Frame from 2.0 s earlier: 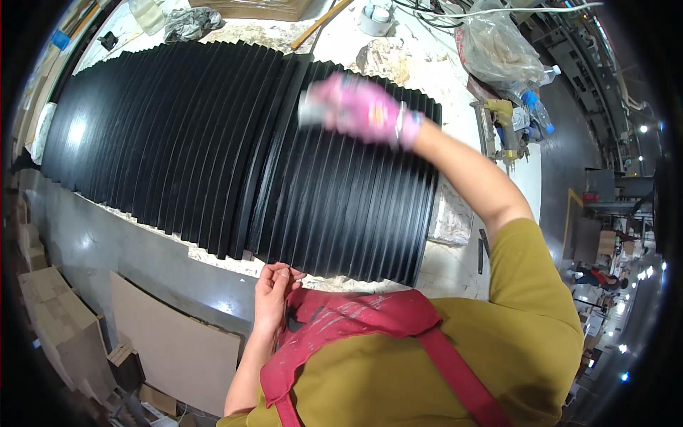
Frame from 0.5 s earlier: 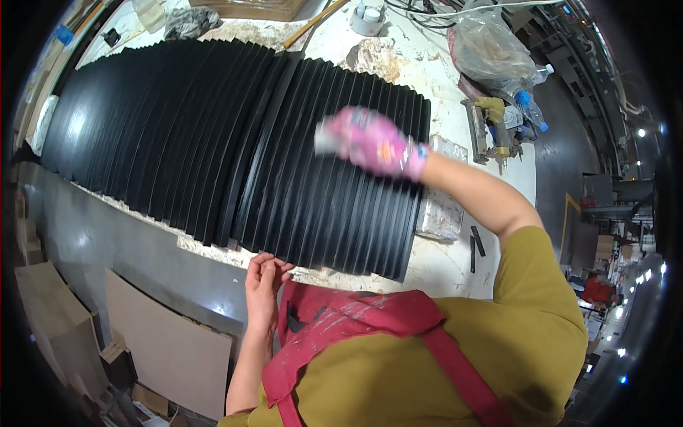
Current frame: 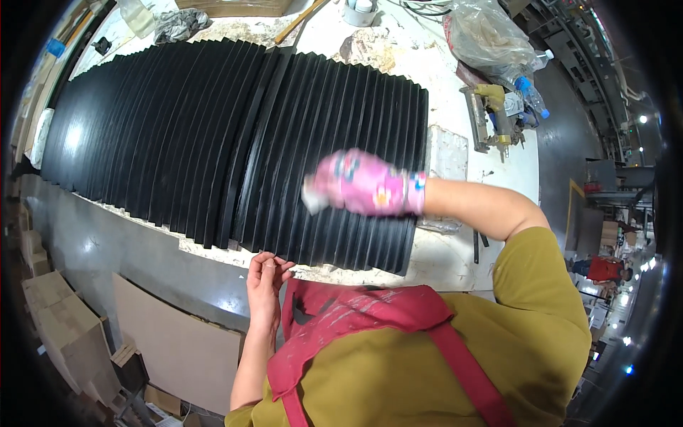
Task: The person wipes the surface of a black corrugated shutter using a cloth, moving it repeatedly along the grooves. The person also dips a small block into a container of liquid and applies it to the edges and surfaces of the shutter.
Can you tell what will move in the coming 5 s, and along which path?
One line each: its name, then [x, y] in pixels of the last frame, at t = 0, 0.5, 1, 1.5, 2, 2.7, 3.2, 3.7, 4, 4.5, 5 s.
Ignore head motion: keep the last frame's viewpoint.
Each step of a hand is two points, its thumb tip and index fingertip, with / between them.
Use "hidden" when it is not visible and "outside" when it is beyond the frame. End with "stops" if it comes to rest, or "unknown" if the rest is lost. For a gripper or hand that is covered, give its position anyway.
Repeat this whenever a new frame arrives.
grey sponge block with black face: [314, 195] [307, 272] [351, 82] [321, 210] [320, 192] [335, 217] [327, 229] [361, 115] [354, 124] [358, 117] [367, 171]
left hand: [269, 259]/[272, 254] [273, 260]/[271, 246] [292, 272]/[295, 264] [300, 266]/[304, 262] [298, 261]/[305, 257] [303, 267]/[311, 260] [299, 269]/[307, 262] [300, 263]/[309, 263] [305, 268]/[313, 266] stops
right hand: [319, 193]/[308, 189] [319, 263]/[313, 255] [365, 87]/[354, 62] [341, 212]/[321, 197] [335, 200]/[319, 185] [350, 227]/[338, 207] [348, 242]/[324, 217] [373, 120]/[365, 103] [367, 134]/[354, 111] [374, 124]/[368, 108] [376, 163]/[366, 160]

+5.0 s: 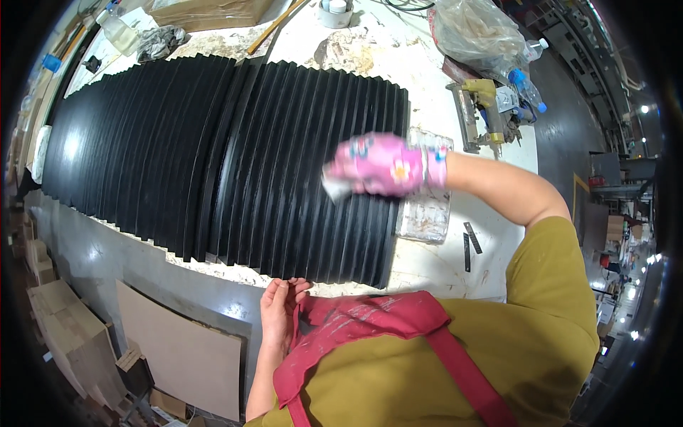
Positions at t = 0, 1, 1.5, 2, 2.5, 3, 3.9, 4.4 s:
grey sponge block with black face: [336, 184] [375, 77] [348, 128] [343, 217] [355, 212] [369, 175] [380, 191] [360, 191]
left hand: [283, 280]/[292, 282] [287, 276]/[296, 278] [295, 277]/[301, 276] [299, 284]/[305, 274] [317, 285]/[327, 275] [319, 279]/[332, 272] stops
right hand: [344, 174]/[335, 172] [376, 88]/[370, 74] [362, 133]/[359, 118] [364, 219]/[348, 209] [369, 224]/[357, 198] [379, 183]/[375, 166] [385, 199]/[390, 171] [374, 198]/[367, 182]

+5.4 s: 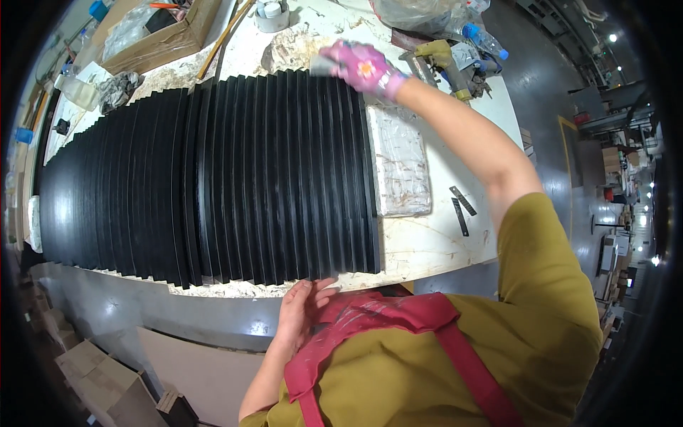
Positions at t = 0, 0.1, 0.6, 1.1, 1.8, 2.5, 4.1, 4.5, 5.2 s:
grey sponge block with black face: [323, 66] [324, 68] [325, 156] [347, 233] [99, 252] [71, 182] [63, 114] [67, 108] [68, 117]
left hand: [308, 281]/[319, 282] [308, 283]/[318, 284] [308, 277]/[321, 276] [286, 301]/[295, 295] [136, 349]/[141, 350] [40, 241]/[42, 238] [51, 127]/[52, 128] [52, 128]/[53, 130] [60, 130]/[61, 130]
right hand: [328, 69]/[323, 53] [333, 71]/[327, 56] [337, 165]/[328, 150] [360, 236]/[341, 225] [100, 253]/[101, 250] [67, 185]/[74, 176] [60, 121]/[69, 109] [65, 112]/[73, 105] [69, 113]/[69, 117]

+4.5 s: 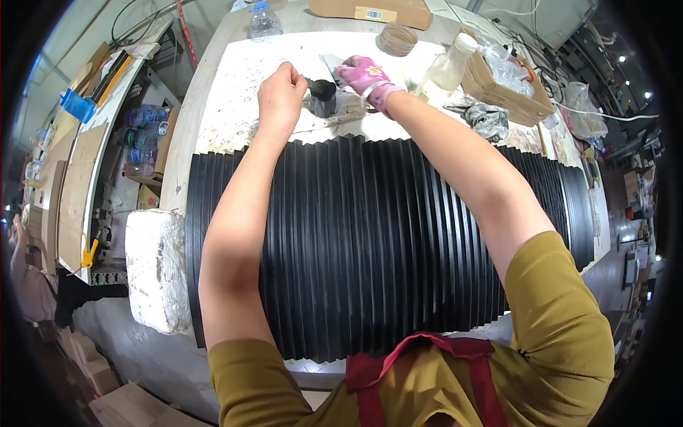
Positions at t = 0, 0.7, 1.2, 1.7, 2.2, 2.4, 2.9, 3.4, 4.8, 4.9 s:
grey sponge block with black face: [334, 67] [337, 84] [337, 83] [332, 89] [334, 91] [334, 87] [332, 85] [372, 105] [598, 266] [601, 264]
left hand: [300, 79]/[294, 83] [284, 93]/[284, 95] [289, 97]/[291, 97] [292, 102]/[292, 103] [282, 101]/[284, 103] [295, 101]/[296, 104] [296, 99]/[296, 102] [309, 89]/[300, 91] [564, 271]/[562, 273] [567, 272]/[564, 275]
right hand: [336, 70]/[344, 71] [351, 80]/[340, 85] [349, 79]/[338, 87] [344, 82]/[334, 89] [345, 86]/[335, 93] [345, 86]/[336, 92] [344, 82]/[335, 90] [387, 99]/[366, 108] [600, 271]/[597, 265] [603, 267]/[600, 262]

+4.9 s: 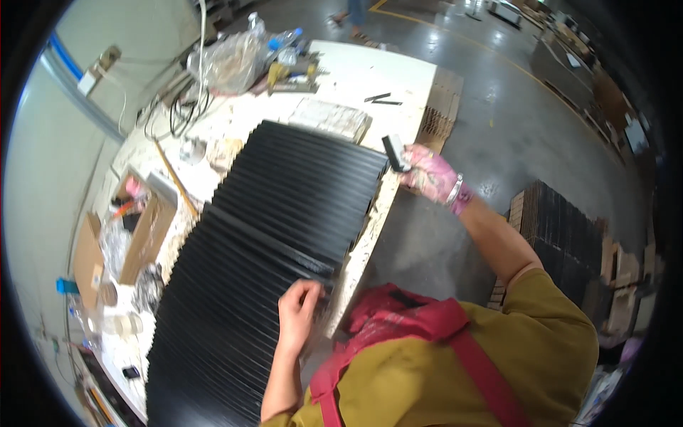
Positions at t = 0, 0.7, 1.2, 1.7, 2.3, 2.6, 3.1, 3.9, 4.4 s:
grey sponge block with black face: [396, 153] [260, 122] [261, 128] [257, 136] [272, 137] [285, 143] [329, 165] [351, 140] [315, 124]
left hand: [315, 289]/[319, 291] [292, 243]/[293, 241] [301, 229]/[301, 228] [307, 219]/[307, 219] [312, 222]/[312, 221] [316, 224]/[317, 223] [319, 221]/[319, 221] [383, 215]/[387, 214] [394, 177]/[392, 173]
right hand: [404, 152]/[394, 151] [263, 120]/[252, 118] [267, 122]/[255, 125] [260, 128]/[248, 134] [269, 133]/[263, 136] [280, 141]/[281, 143] [321, 155]/[309, 157] [361, 136]/[346, 135] [324, 118]/[314, 123]

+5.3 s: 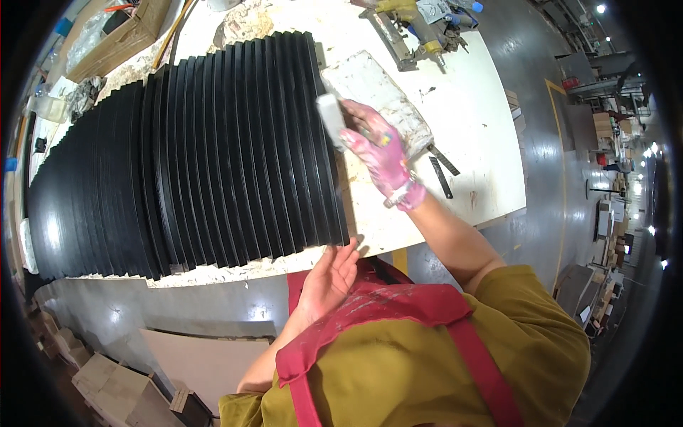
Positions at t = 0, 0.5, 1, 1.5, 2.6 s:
grey sponge block with black face: [332, 120] [344, 80] [337, 58] [320, 80] [332, 163]
white wrapped brick: [379, 98] [400, 89] [406, 72] [404, 85] [404, 85]
right hand: [340, 130]/[343, 98] [355, 86]/[355, 61] [336, 62]/[344, 39] [332, 75]/[313, 66] [352, 166]/[332, 151]

